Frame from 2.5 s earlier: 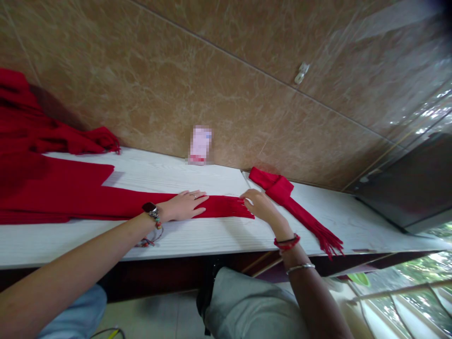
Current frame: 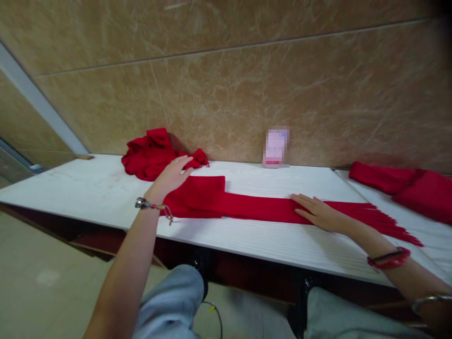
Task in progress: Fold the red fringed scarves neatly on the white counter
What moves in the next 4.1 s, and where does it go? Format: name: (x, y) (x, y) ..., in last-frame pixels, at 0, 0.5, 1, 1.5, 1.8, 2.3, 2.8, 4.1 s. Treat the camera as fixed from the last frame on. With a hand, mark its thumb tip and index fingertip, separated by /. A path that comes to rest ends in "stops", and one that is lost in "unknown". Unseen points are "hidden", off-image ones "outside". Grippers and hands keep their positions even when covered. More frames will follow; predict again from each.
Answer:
red fringed scarf: (251, 208) (254, 209) (243, 208) (241, 208) (242, 208) (242, 211) (242, 208) (233, 206)
left hand: (192, 172)/(194, 164) (172, 193)/(174, 195) (161, 191)/(161, 190) (132, 185)/(129, 177) (157, 194)/(160, 187) (151, 186)/(153, 176) (183, 188)/(186, 190) (235, 209)/(241, 199)
right hand: (295, 210)/(286, 196) (233, 218)/(227, 203) (253, 222)/(244, 205) (288, 225)/(276, 205) (276, 223)/(265, 202) (276, 226)/(263, 211) (279, 222)/(265, 213) (281, 221)/(269, 206)

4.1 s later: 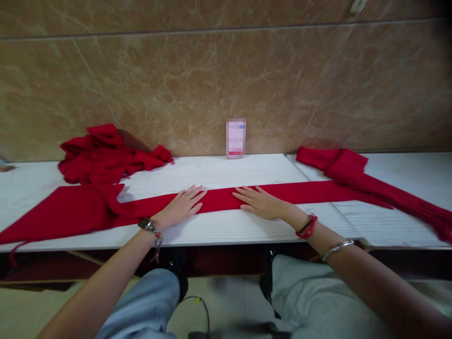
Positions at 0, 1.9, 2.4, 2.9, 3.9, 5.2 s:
red fringed scarf: (198, 202) (189, 198) (198, 202) (202, 201) (199, 204) (169, 206)
left hand: (201, 205)/(207, 194) (223, 198)/(228, 189) (211, 185)/(213, 173) (90, 198)/(94, 192) (178, 206)/(183, 195) (221, 194)/(219, 182)
right hand: (241, 209)/(231, 197) (322, 194)/(313, 190) (236, 195)/(232, 182) (231, 203)/(223, 192) (237, 203)/(227, 197) (274, 185)/(268, 176)

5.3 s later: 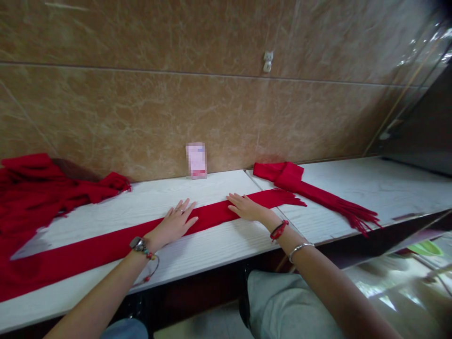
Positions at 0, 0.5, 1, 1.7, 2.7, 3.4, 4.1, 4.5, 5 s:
red fringed scarf: (120, 245) (120, 244) (124, 240) (125, 240) (133, 240) (140, 239) (131, 242) (138, 243) (149, 240)
left hand: (195, 219)/(193, 205) (198, 224)/(199, 210) (191, 227)/(195, 215) (198, 223)/(200, 210) (220, 229)/(220, 213) (220, 230)/(216, 210) (216, 233)/(210, 210) (187, 234)/(183, 214) (166, 242)/(168, 224)
right hand: (231, 208)/(225, 200) (271, 198)/(265, 197) (268, 198)/(262, 191) (272, 190)/(266, 183) (239, 220)/(232, 207) (271, 212)/(265, 206) (232, 222)/(226, 209) (207, 224)/(203, 209) (200, 232)/(195, 219)

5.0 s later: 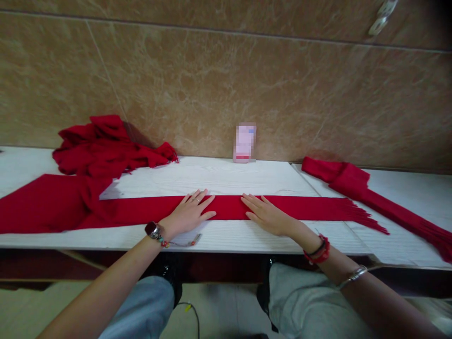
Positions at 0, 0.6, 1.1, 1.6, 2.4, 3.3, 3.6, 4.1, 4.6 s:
left hand: (214, 215)/(214, 198) (197, 211)/(198, 197) (193, 211)/(195, 197) (191, 208)/(193, 195) (271, 212)/(268, 198) (274, 192)/(271, 191) (285, 193)/(282, 194) (295, 193)/(287, 191) (302, 134)/(302, 125)
right hand: (247, 214)/(240, 199) (229, 213)/(223, 200) (210, 215)/(208, 199) (301, 206)/(291, 199) (318, 201)/(312, 191) (297, 206)/(285, 202) (297, 210)/(295, 211) (303, 206)/(301, 208) (314, 156)/(307, 142)

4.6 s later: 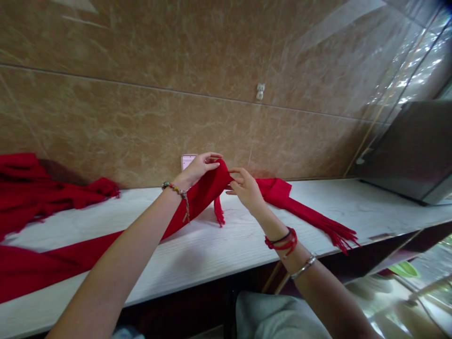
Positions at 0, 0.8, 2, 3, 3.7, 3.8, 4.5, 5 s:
red fringed scarf: (109, 248) (93, 253) (118, 244) (109, 248) stops
left hand: (221, 166)/(223, 159) (217, 164)/(218, 152) (219, 234)/(222, 217) (201, 232)/(208, 224) (205, 229)/(207, 230) (203, 226)/(207, 227) (201, 226)/(209, 227) (202, 235)/(208, 233)
right hand: (230, 183)/(225, 172) (223, 172)/(220, 173) (244, 213)/(243, 209) (237, 225)/(227, 221) (238, 222)/(230, 221) (239, 221)/(231, 219) (244, 222)/(237, 221) (248, 227)/(238, 226)

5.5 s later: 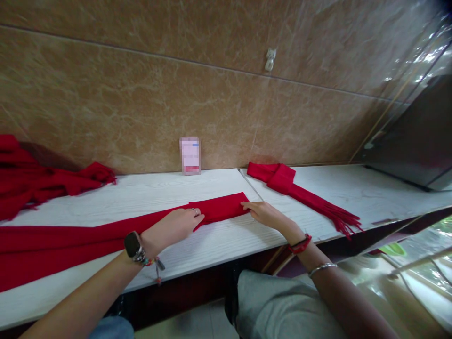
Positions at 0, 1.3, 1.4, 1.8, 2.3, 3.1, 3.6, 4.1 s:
red fringed scarf: (109, 238) (103, 240) (102, 239) (107, 241) (102, 245) stops
left hand: (193, 221)/(205, 219) (184, 234)/(190, 219) (172, 236)/(180, 220) (122, 240)/(134, 231) (105, 248)/(121, 247) (152, 241)/(159, 223) (169, 233)/(171, 217) (183, 233)/(184, 215)
right hand: (253, 211)/(240, 209) (226, 212)/(218, 203) (231, 211)/(222, 205) (235, 205)/(227, 196) (173, 238)/(159, 233) (179, 229)/(167, 220) (198, 222)/(192, 210) (223, 212)/(215, 206)

